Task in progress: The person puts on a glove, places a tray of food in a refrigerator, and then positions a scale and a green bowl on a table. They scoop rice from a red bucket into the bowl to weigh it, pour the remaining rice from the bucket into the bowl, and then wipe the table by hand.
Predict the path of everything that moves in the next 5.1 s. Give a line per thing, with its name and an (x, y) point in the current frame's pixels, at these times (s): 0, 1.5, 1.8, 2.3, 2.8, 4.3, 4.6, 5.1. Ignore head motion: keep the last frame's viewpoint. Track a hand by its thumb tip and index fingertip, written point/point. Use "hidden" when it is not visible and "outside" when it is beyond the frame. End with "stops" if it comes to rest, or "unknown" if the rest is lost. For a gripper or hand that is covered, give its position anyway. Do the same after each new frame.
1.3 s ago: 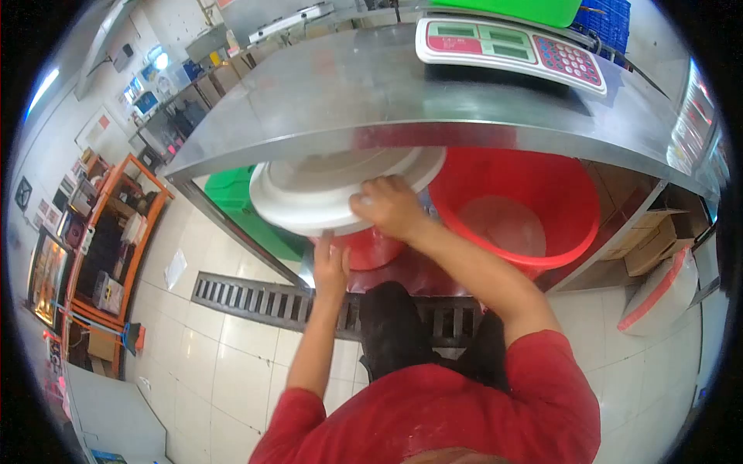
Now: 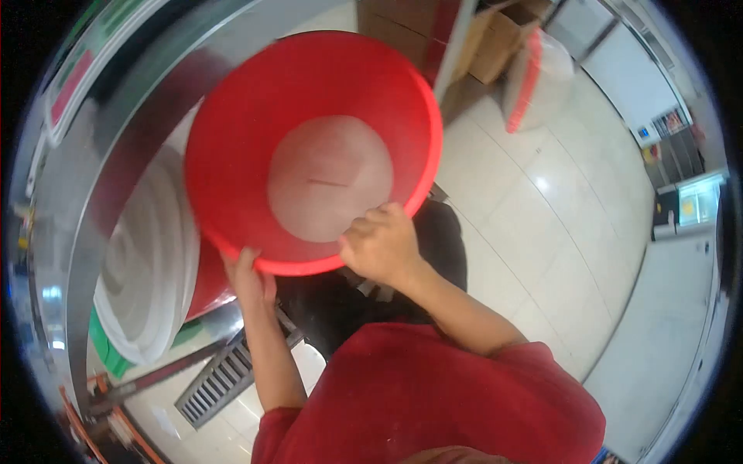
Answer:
large red plastic bucket: (313, 157) (297, 198) (296, 193) (297, 201) (289, 204) (271, 181) (271, 177) (257, 185)
clear plastic measuring cup: (332, 166) (319, 219) (332, 115) (311, 200) (296, 175) (437, 113) (519, 72) hidden
left hand: (258, 248)/(231, 221) (318, 308)/(287, 293) (322, 308)/(296, 293) (326, 308)/(303, 293) (321, 303)/(293, 291) (285, 236)/(239, 223) (285, 238)/(235, 226) (286, 243)/(233, 231)
right hand: (347, 238)/(360, 241) (304, 220)/(330, 184) (321, 157)/(312, 114) (303, 201)/(321, 173) (315, 163)/(313, 164) (547, 111)/(465, 102) (642, 89)/(540, 70) unknown

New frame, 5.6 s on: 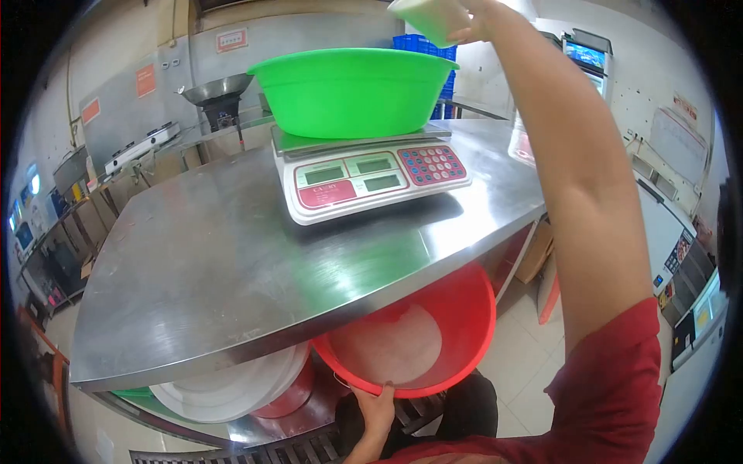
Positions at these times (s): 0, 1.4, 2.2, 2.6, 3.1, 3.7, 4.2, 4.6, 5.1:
large red plastic bucket: (406, 334) hidden (407, 352) (423, 365) (626, 405) hidden (659, 81) (572, 51) (537, 56)
clear plastic measuring cup: (427, 19) hidden (436, 356) stops

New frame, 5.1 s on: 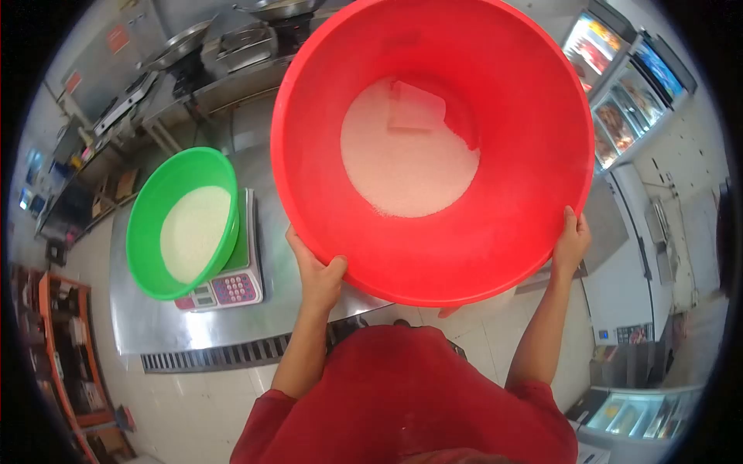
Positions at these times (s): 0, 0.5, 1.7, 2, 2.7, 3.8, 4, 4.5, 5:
large red plastic bucket: (432, 148) (430, 139) (444, 163) (449, 168) (451, 179) (448, 165) (434, 159) (425, 154) (394, 146)
clear plastic measuring cup: (416, 108) (416, 108) (421, 196) (436, 170) (432, 178) (383, 190) (364, 188) (387, 158) (383, 146)
left hand: (339, 253)/(305, 212) (322, 205)/(302, 188) (372, 276)/(343, 257) (386, 285)/(359, 268) (388, 283)/(359, 272) (376, 260)/(352, 246) (359, 257)/(339, 244) (343, 246)/(331, 238) (320, 232)/(315, 223)
right hand: (570, 202)/(562, 202) (544, 184)/(539, 188) (408, 200)/(434, 171) (421, 179)/(451, 146) (416, 185)/(446, 154) (386, 161)/(389, 162) (375, 151)/(364, 161) (415, 138)/(401, 148) (424, 126)/(401, 134)

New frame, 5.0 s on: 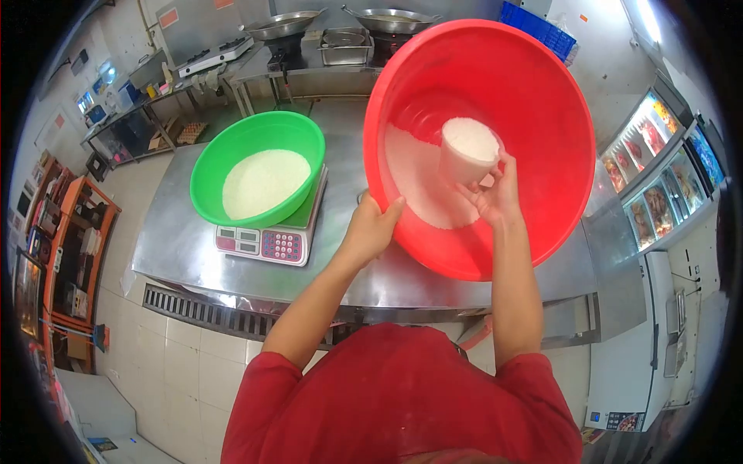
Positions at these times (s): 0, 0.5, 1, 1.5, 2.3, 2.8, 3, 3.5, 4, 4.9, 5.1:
large red plastic bucket: (478, 151) (451, 124) (420, 111) (386, 118) (415, 115) (456, 138) (475, 163) (490, 161) (487, 157) (489, 163) (487, 164)
clear plastic measuring cup: (468, 151) (415, 63) (255, 98) (257, 138) (244, 101) (472, 145) (491, 162) (481, 182) (464, 191) (437, 197) (424, 177)
left hand: (402, 200)/(396, 195) (386, 158)/(387, 160) (394, 156)/(385, 154) (367, 173)/(365, 179) (383, 175)/(378, 159) (382, 202)/(380, 189) (388, 232)/(384, 216) (415, 237)/(411, 227) (415, 218)/(411, 212) (413, 226)/(407, 221) (403, 225)/(400, 221)
right hand: (501, 147)/(479, 152) (454, 45)/(428, 73) (258, 69)/(272, 88) (252, 154)/(264, 113) (250, 78)/(272, 97) (480, 134)/(506, 132) (480, 171)/(509, 148) (470, 193)/(493, 172) (460, 188)/(481, 174) (442, 174)/(443, 184) (451, 164)/(443, 178)

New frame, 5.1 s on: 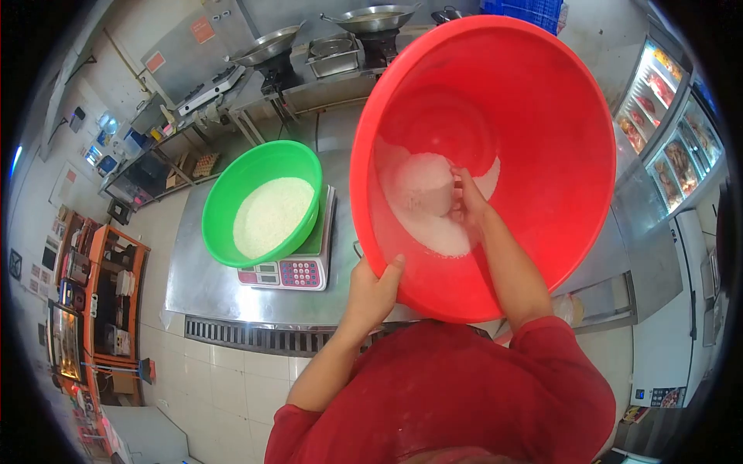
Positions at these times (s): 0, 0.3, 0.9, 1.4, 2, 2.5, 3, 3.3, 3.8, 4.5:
large red plastic bucket: (482, 169) (477, 165) (461, 145) (436, 143) (409, 139) (343, 139) (319, 161) (310, 162) (314, 157) (365, 141)
clear plastic measuring cup: (426, 186) (447, 158) (465, 148) (443, 141) (305, 73) (211, 119) (225, 161) (237, 182) (218, 175) (357, 39)
left hand: (399, 253)/(398, 247) (401, 253)/(402, 246) (400, 231)/(401, 220) (382, 226)/(389, 214) (366, 209)/(375, 202) (341, 195)/(350, 184) (339, 215)/(334, 198) (336, 224)/(332, 210) (341, 222)/(333, 208) (355, 209)/(360, 197)
right hand: (452, 167)/(447, 182) (473, 147)/(459, 160) (495, 134)/(481, 151) (476, 125)/(465, 145) (325, 35)/(342, 67) (199, 90)/(226, 91) (217, 141)/(246, 137) (231, 184)/(248, 141) (232, 195)/(213, 160) (348, 36)/outside

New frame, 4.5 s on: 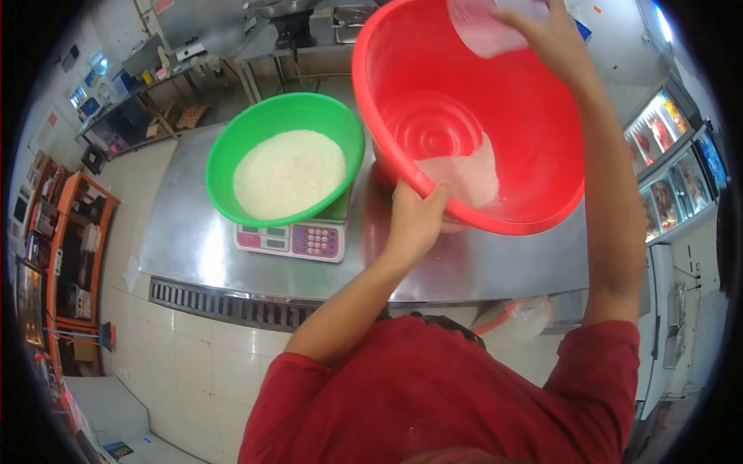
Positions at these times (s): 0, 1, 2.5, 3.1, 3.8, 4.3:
large red plastic bucket: (468, 116) (498, 165) (525, 168) (513, 152) (520, 161) (524, 162)
clear plastic measuring cup: (493, 23) (490, 180) (484, 153) (515, 156) (502, 168) (525, 142)
left hand: (445, 179)/(442, 168) (451, 260)/(427, 236) (451, 254)/(449, 237) (450, 234)/(446, 215) (460, 245)/(457, 228) (465, 242)/(464, 227)
right hand: (496, 19)/outside (479, 182)/(497, 151) (516, 144)/(501, 154) (545, 152)/(525, 164) (495, 172)/(525, 149) (525, 168)/(530, 133)

